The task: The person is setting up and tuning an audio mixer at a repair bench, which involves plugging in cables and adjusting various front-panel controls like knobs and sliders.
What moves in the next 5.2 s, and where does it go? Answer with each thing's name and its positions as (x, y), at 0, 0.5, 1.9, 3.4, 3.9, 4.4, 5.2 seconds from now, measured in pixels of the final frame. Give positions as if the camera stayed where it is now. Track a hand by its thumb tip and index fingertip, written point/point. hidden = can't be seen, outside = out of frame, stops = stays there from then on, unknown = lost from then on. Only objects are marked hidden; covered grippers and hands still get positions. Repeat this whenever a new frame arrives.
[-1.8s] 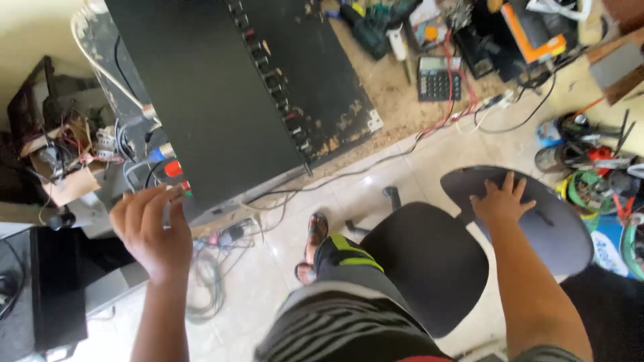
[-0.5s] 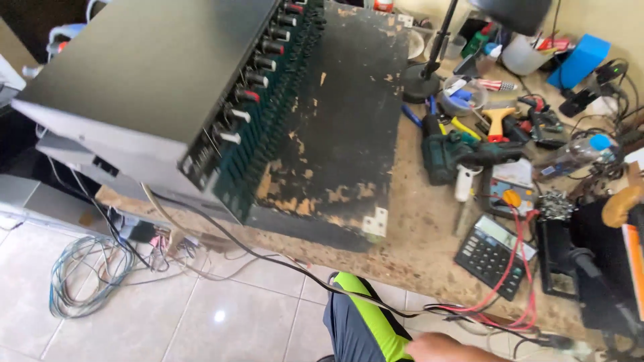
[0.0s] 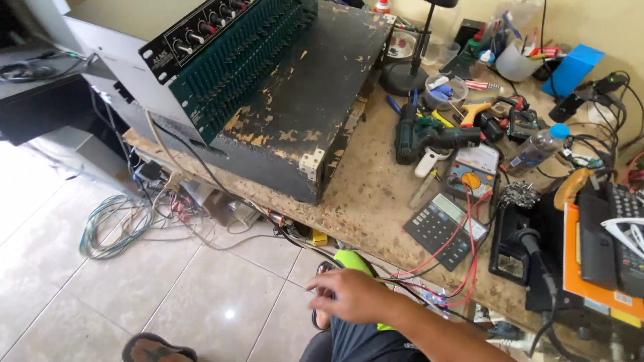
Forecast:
right hand: (310, 304)/(306, 291) (331, 315)/(313, 283) (291, 12)/(294, 18) (308, 7)/(306, 4) outside/(290, 1) outside (290, 16)/(299, 24)

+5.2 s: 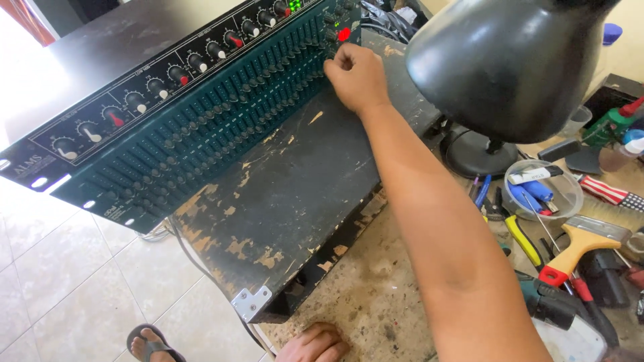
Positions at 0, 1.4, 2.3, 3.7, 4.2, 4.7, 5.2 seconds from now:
left hand: (352, 359)/(349, 345) (352, 352)/(348, 347) outside/(351, 347) (353, 355)/(350, 347) outside/(344, 359) outside outside
right hand: (331, 63)/(341, 75) (382, 33)/(365, 54) (372, 42)/(354, 58) (337, 71)/(318, 54) (275, 122)/(264, 123) (258, 129)/(245, 123) (246, 131)/(230, 135)

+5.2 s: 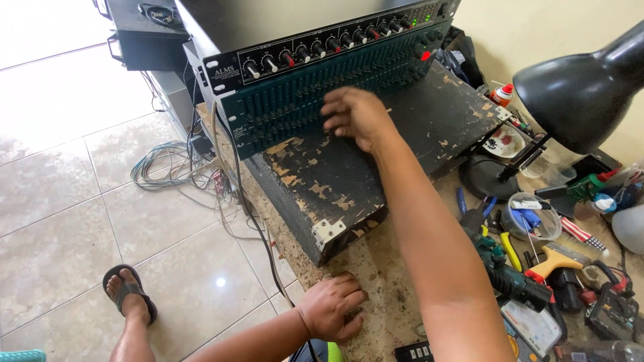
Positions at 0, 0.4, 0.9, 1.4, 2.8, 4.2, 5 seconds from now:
right hand: (341, 100)/(324, 99) (299, 126)/(278, 125) (299, 118)/(277, 112) (273, 136)/(253, 134) (270, 126)/(246, 124) (375, 74)/(359, 80) (393, 75)/(382, 70)

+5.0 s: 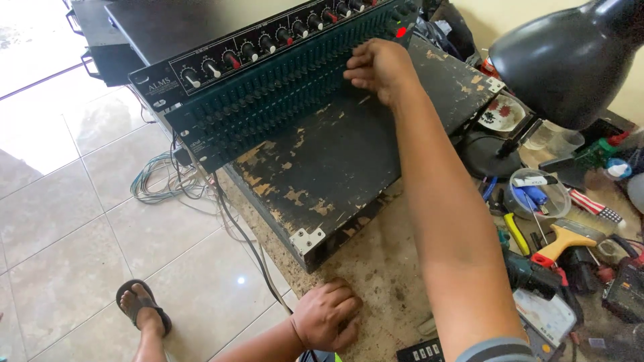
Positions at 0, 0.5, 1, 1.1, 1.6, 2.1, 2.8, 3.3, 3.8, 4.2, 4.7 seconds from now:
right hand: (366, 57)/(353, 54) (358, 36)/(349, 51) (362, 39)/(351, 51) (383, 32)/(371, 44) (370, 53)/(367, 27) (295, 121)/(289, 128) (249, 171)/(215, 145) (243, 163)/(217, 149) (261, 152)/(243, 133) (265, 152)/(240, 135) (262, 145)/(244, 132)

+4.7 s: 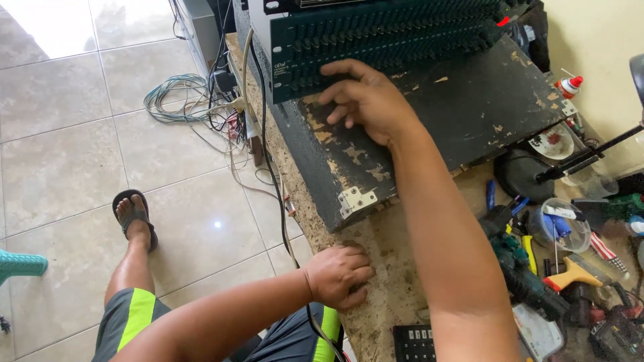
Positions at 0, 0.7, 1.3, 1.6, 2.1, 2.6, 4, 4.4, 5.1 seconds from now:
left hand: (366, 287)/(361, 279) (365, 289)/(360, 279) (369, 288)/(366, 280) (371, 288)/(368, 280) (375, 286)/(370, 280) (374, 283)/(375, 274) (367, 282)/(367, 277) (376, 287)/(373, 281) (370, 285)/(353, 281)
right hand: (339, 91)/(323, 71) (329, 106)/(309, 79) (391, 68)/(382, 66) (405, 79)/(390, 74) (408, 67)/(395, 70) (574, 174)/(576, 172) outside (460, 74)/(437, 69) (444, 62)/(423, 62)

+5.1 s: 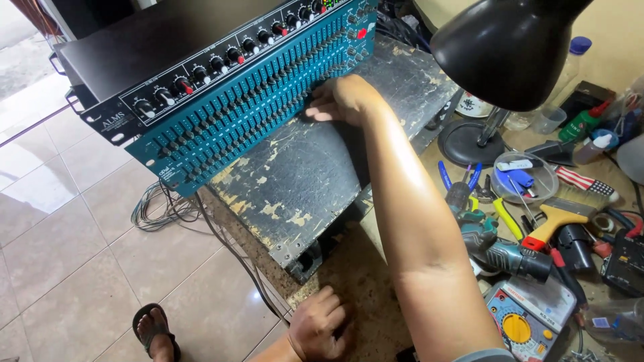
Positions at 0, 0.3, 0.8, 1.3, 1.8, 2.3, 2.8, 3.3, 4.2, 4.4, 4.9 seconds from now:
left hand: (352, 321)/(336, 323) (355, 323)/(337, 325) (352, 322)/(333, 327) (355, 321)/(337, 323) (355, 323)/(345, 316) (351, 322)/(346, 314) (351, 321)/(348, 316) (350, 318)/(346, 317) (357, 319)/(356, 317) stops
right hand: (326, 91)/(312, 97) (318, 83)/(311, 98) (327, 69)/(322, 85) (323, 69)/(321, 84) (326, 74)/(320, 90) (331, 70)/(323, 87) (334, 68)/(323, 87) (337, 73)/(325, 89) (386, 61)/(381, 63) (377, 60)/(376, 66) (362, 57)/(363, 64)

